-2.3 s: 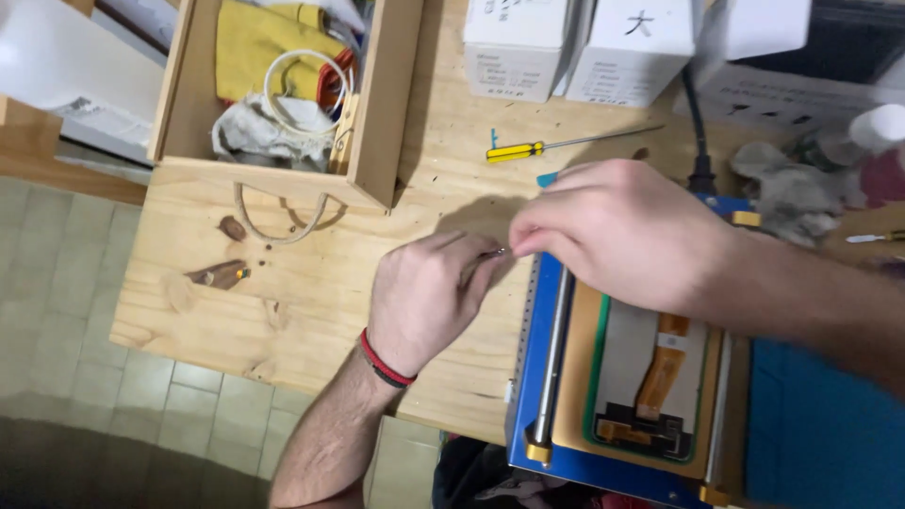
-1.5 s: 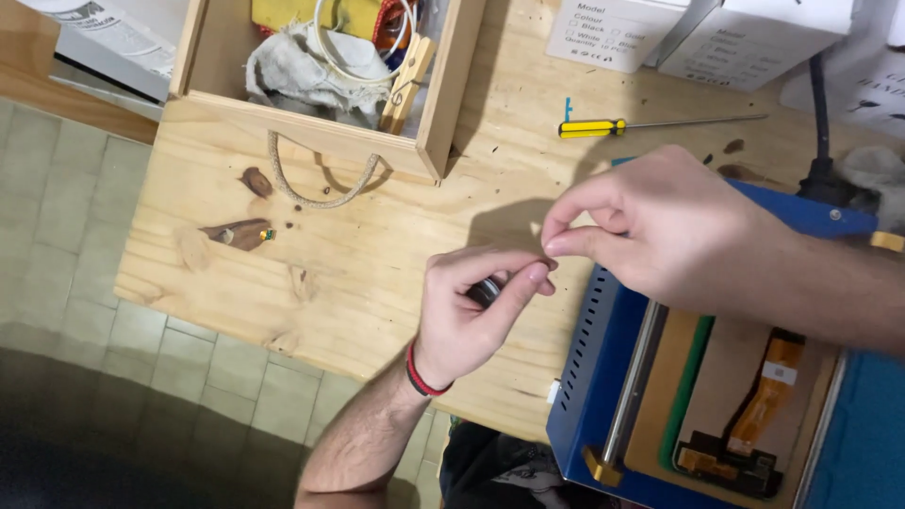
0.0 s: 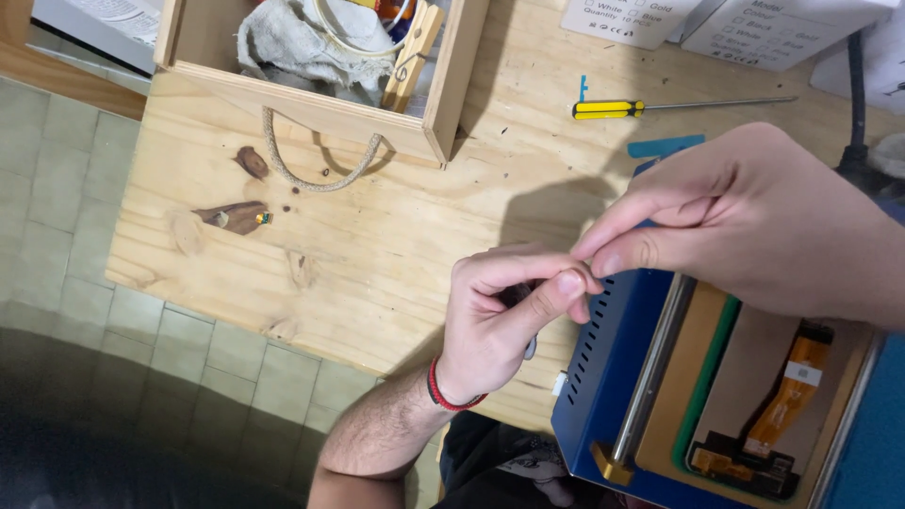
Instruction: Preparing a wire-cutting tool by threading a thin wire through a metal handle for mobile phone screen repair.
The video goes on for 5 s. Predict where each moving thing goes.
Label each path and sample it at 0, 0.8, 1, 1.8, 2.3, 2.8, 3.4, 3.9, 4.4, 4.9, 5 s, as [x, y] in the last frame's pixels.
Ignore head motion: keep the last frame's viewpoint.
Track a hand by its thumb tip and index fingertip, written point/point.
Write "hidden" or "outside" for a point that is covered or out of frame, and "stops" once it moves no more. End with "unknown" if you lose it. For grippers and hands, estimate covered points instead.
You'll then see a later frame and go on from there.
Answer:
dark metal wire handle: [519, 300] [532, 308] [541, 314] [505, 306] [505, 308] [512, 317] [519, 320] stops
left hand: [581, 282]/[596, 287] [601, 319]/[606, 327] [603, 341]/[611, 340] [575, 282]/[593, 280] [578, 281]/[592, 277] [585, 286]/[596, 280] [597, 296]/[608, 301] [597, 300]/[609, 306] stops
right hand: [590, 263]/[567, 258] [591, 309]/[581, 336] [599, 326]/[583, 342] [606, 247]/[589, 249] [624, 224]/[610, 220] [616, 256]/[598, 254] [603, 285]/[583, 268] [605, 288]/[583, 258] [616, 266]/[586, 244] [608, 270]/[579, 252] [607, 273]/[581, 255]

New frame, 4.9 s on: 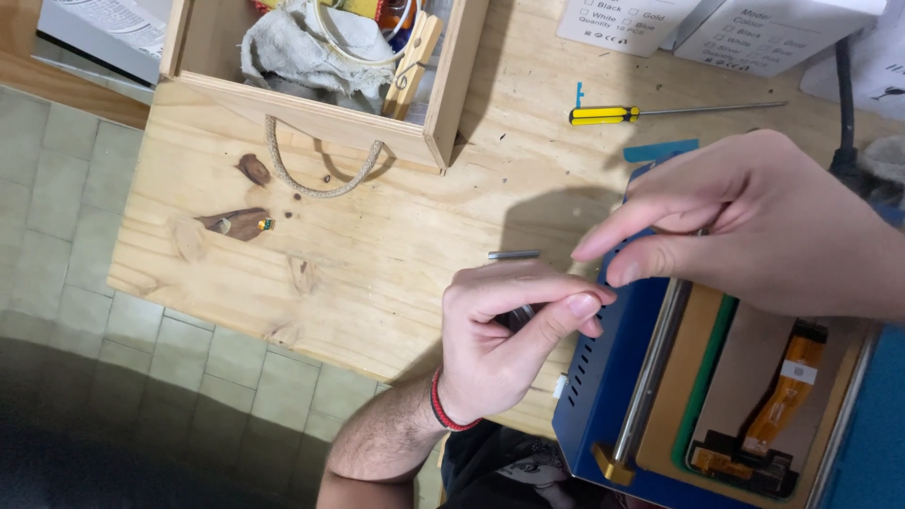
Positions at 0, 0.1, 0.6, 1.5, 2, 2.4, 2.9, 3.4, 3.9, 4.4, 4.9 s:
silver hexagonal metal rod: [513, 256] [513, 256] [513, 256] [513, 256] [513, 256] [513, 256] [513, 256] [513, 256] [513, 256] [513, 256] [497, 248]
dark metal wire handle: [519, 317] [519, 316] [522, 319] [514, 312] [518, 313] [521, 315] [520, 315] [522, 319] [525, 319] [479, 310] [430, 315]
left hand: [594, 298]/[609, 298] [597, 301]/[609, 302] [598, 302]/[610, 310] [588, 293]/[605, 294] [593, 296]/[608, 300] [594, 298]/[609, 302] [595, 297]/[609, 303] [594, 302]/[608, 311] [598, 305]/[608, 313] [545, 284]/[558, 281] [483, 275]/[494, 270]
right hand: [603, 270]/[575, 253] [602, 273]/[576, 256] [598, 281]/[575, 274] [617, 253]/[580, 250] [606, 262]/[570, 254] [608, 263]/[568, 255] [604, 264]/[564, 259] [591, 283]/[558, 285] [591, 289]/[575, 294] [545, 199]/[542, 221] [509, 248]/[532, 243]

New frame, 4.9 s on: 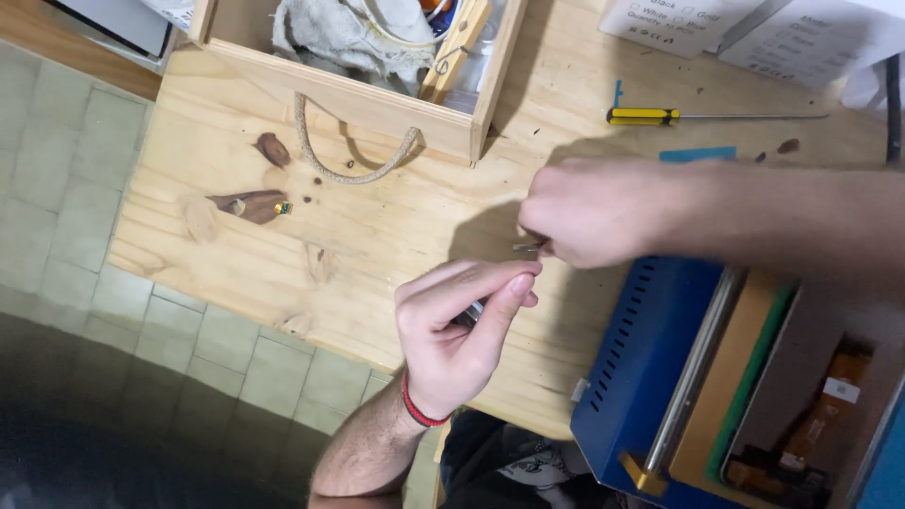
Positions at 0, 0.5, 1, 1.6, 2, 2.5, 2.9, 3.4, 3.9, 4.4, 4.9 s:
silver hexagonal metal rod: [533, 246] [593, 201] [636, 185] [615, 195] [601, 216] [625, 200] [642, 185] [632, 203] [621, 228] [623, 225] [621, 235]
dark metal wire handle: [471, 312] [498, 312] [516, 308] [514, 307] [519, 309] [515, 306] [509, 308] [518, 304] stops
left hand: [529, 273]/[542, 270] [568, 286]/[579, 282] [586, 273]/[599, 265] [584, 272]/[598, 268] [586, 278]/[599, 292] [588, 272]/[597, 266] [574, 268]/[594, 262] [564, 270]/[589, 282] [576, 281]/[597, 298] stops
right hand: [537, 245]/[561, 241] [586, 215]/[607, 239] [618, 204]/[619, 233] [604, 212]/[575, 221] [584, 229]/[584, 265] [612, 214]/[605, 230] [624, 205]/[622, 218] [617, 213]/[597, 228] [609, 240]/[590, 255] [609, 239]/[590, 251] [600, 251]/[603, 275]

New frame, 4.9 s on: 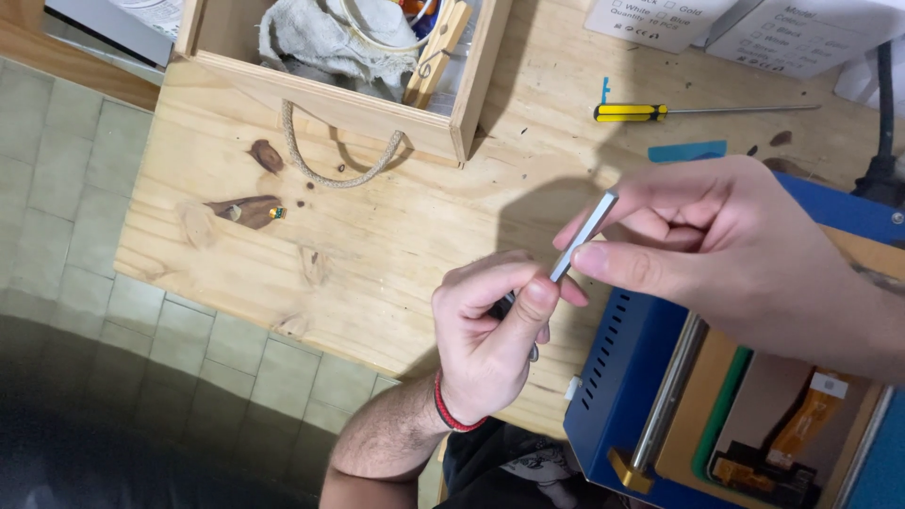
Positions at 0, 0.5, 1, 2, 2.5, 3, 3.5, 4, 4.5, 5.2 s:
silver hexagonal metal rod: [584, 236] [582, 233] [577, 234] [572, 241] [664, 178] [648, 207] [639, 209] [632, 182] [620, 206] [604, 219]
dark metal wire handle: [502, 307] [503, 306] [502, 310] [503, 311] [503, 301] [517, 306] [499, 304] [501, 296] [487, 293] [495, 295]
left hand: [549, 283]/[578, 300] [548, 284]/[579, 291] [535, 285]/[571, 312] [537, 292]/[575, 314] [549, 278]/[587, 288] [574, 285]/[598, 286] [554, 269]/[553, 272] [560, 270]/[557, 272] [539, 260]/[541, 261] [555, 268]/[553, 268]
right hand: [574, 252]/[578, 276] [573, 248]/[583, 278] [573, 245]/[553, 265] [564, 256]/[545, 274] [638, 165]/[677, 244] [573, 250]/[569, 276] [572, 250]/[604, 286] [628, 161]/[591, 222] [630, 193]/[605, 200] [621, 206]/[599, 213]

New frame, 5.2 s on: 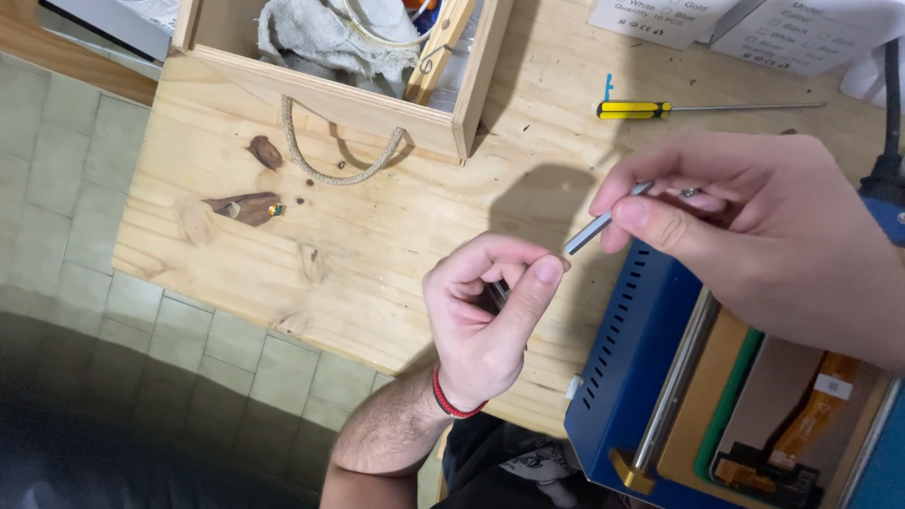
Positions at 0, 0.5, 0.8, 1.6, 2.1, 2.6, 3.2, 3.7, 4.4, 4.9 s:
silver hexagonal metal rod: [607, 218] [609, 230] [614, 228] [615, 232] [614, 231] [612, 227] [582, 267] [569, 264] [567, 229] [584, 242]
dark metal wire handle: [496, 294] [507, 302] [507, 301] [511, 303] [507, 297] [505, 292] [520, 304] [518, 298] [536, 268] [539, 269]
left hand: [557, 267]/[555, 267] [574, 275]/[566, 282] [571, 275]/[568, 277] [579, 279]/[577, 278] [566, 273]/[566, 281] [563, 266]/[561, 268] [601, 271]/[595, 244] [591, 256]/[584, 242] [561, 226]/[565, 225] [589, 243]/[568, 255]
right hand: [625, 205]/[602, 212] [635, 207]/[596, 229] [634, 209]/[600, 221] [643, 207]/[603, 223] [638, 207]/[602, 222] [635, 208]/[601, 220] [599, 218]/[574, 261] [643, 196]/[579, 202] [609, 216]/[588, 211] [646, 205]/[605, 193]

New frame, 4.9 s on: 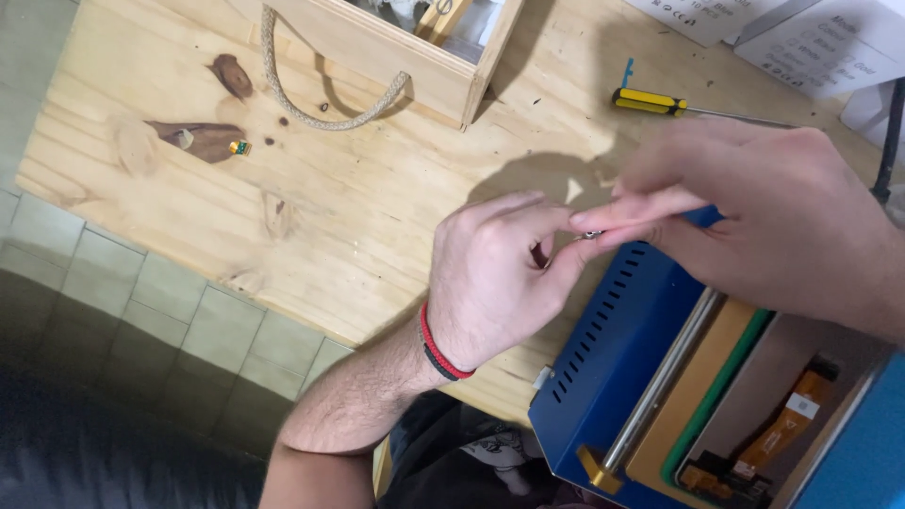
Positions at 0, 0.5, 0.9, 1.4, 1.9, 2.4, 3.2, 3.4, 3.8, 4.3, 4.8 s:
silver hexagonal metal rod: [588, 233] [594, 230] [616, 230] [612, 218] [617, 223] [613, 222] [622, 225] [674, 226] [658, 217] [648, 216] [647, 219]
dark metal wire handle: [539, 256] hidden hidden hidden hidden hidden hidden hidden [581, 258] hidden hidden
left hand: [597, 236]/[571, 246] [606, 222]/[571, 241] [591, 199]/[579, 285] [642, 215]/[637, 216] [647, 213]/[632, 235] [649, 203]/[632, 236] [647, 223]/[641, 231] [694, 221]/[665, 207] [684, 226]/[645, 217] [642, 208]/[639, 213] [636, 218]/[625, 223]
right hand: [658, 203]/[617, 184] [649, 203]/[698, 196] [659, 229]/[683, 209] [676, 242]/[682, 210] [689, 304]/[663, 247] [672, 295]/[668, 229] [670, 257]/[666, 238] [679, 248]/[690, 229] [685, 211]/[682, 188] [662, 229]/[673, 223] [672, 217]/[664, 224]

